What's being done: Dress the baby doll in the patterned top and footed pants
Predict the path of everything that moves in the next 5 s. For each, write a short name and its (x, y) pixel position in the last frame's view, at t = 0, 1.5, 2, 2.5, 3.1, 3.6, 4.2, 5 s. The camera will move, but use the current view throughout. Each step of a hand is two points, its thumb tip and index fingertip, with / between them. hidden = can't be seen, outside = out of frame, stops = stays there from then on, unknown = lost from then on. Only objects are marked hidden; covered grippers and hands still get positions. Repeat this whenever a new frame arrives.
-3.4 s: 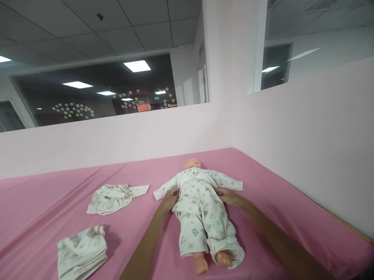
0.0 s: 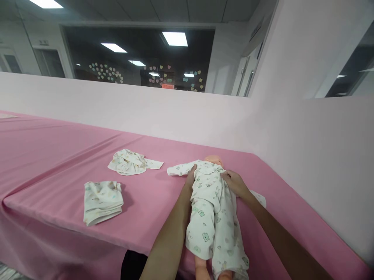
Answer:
white baby top with green pattern: (208, 170) (214, 174) (214, 174) (218, 174) (221, 169) (221, 182) (217, 185) (215, 184)
white baby pants with green pattern: (214, 218) (216, 221) (216, 221) (226, 238) stops
right hand: (222, 172)/(224, 179) (232, 191)/(227, 188) (234, 189)/(230, 190) (237, 185)/(238, 181) (240, 169)/(237, 170) (240, 202)/(238, 205) (238, 207)/(238, 214) (237, 219)/(233, 220)

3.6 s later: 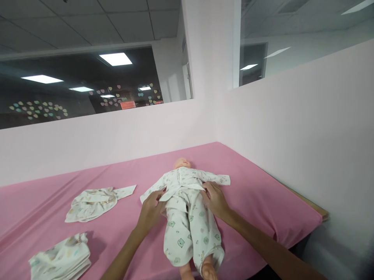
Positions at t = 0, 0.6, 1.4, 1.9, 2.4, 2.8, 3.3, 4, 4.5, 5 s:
left hand: (163, 195)/(165, 196) (165, 203)/(169, 196) (160, 197)/(164, 196) (164, 207)/(164, 208) (166, 193)/(168, 196) (172, 200)/(174, 200) (167, 207)/(167, 209) (184, 168)/(181, 171) (179, 168)/(178, 169) (184, 168)/(184, 173)
right hand: (202, 188)/(202, 192) (207, 193)/(208, 199) (208, 203)/(206, 206) (207, 202)/(207, 205) (199, 191)/(197, 195) (194, 203)/(193, 208) (199, 201)/(197, 203) (207, 188)/(205, 192) (207, 194)/(201, 191) (207, 194)/(201, 191)

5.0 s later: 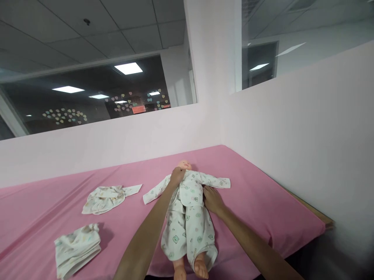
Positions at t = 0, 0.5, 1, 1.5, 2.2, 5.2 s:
white baby top with green pattern: (189, 186) (189, 186) (189, 186) (188, 186) (188, 187) (169, 184)
left hand: (185, 170)/(184, 175) (183, 179)/(178, 179) (183, 177)/(183, 179) (177, 176)/(180, 177) (182, 189)/(180, 189) (160, 181)/(157, 183)
right hand: (206, 196)/(201, 193) (207, 197)/(202, 194) (206, 197)/(202, 194) (205, 197)/(202, 194) (205, 197)/(201, 194) (167, 177)/(168, 174)

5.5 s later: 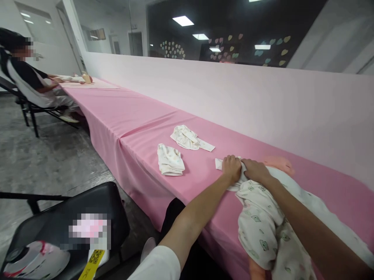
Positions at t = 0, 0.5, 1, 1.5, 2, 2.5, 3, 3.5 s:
baby doll: (272, 194) (277, 194) (284, 194) (282, 199) (299, 208) (284, 204) (282, 203) (283, 199)
white baby top with green pattern: (241, 179) (244, 178) (244, 179) (246, 183) (312, 215) (335, 232) (373, 266) (333, 240)
left hand: (238, 164)/(237, 162) (231, 165)/(230, 161) (227, 164)/(226, 162) (240, 173)/(236, 171) (306, 185)/(298, 185) (306, 198)/(307, 196) (336, 226)/(336, 221) (349, 227)/(345, 215)
right hand: (248, 171)/(242, 163) (257, 171)/(252, 163) (269, 167)/(268, 160) (261, 168)/(260, 161) outside outside (351, 228)/(347, 231) outside

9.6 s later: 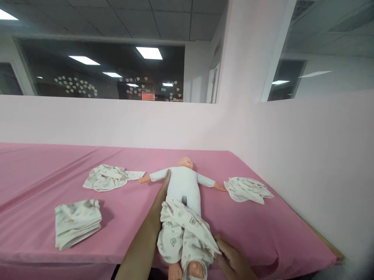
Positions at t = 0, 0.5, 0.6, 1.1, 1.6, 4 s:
white baby pants with green pattern: (186, 232) (186, 232) (187, 231) (185, 242) (188, 236) (196, 261)
right hand: (214, 247)/(205, 239) (199, 256)/(213, 205) (199, 260)/(210, 206) outside/(203, 221) (197, 258)/(200, 222) (238, 205)/(262, 220)

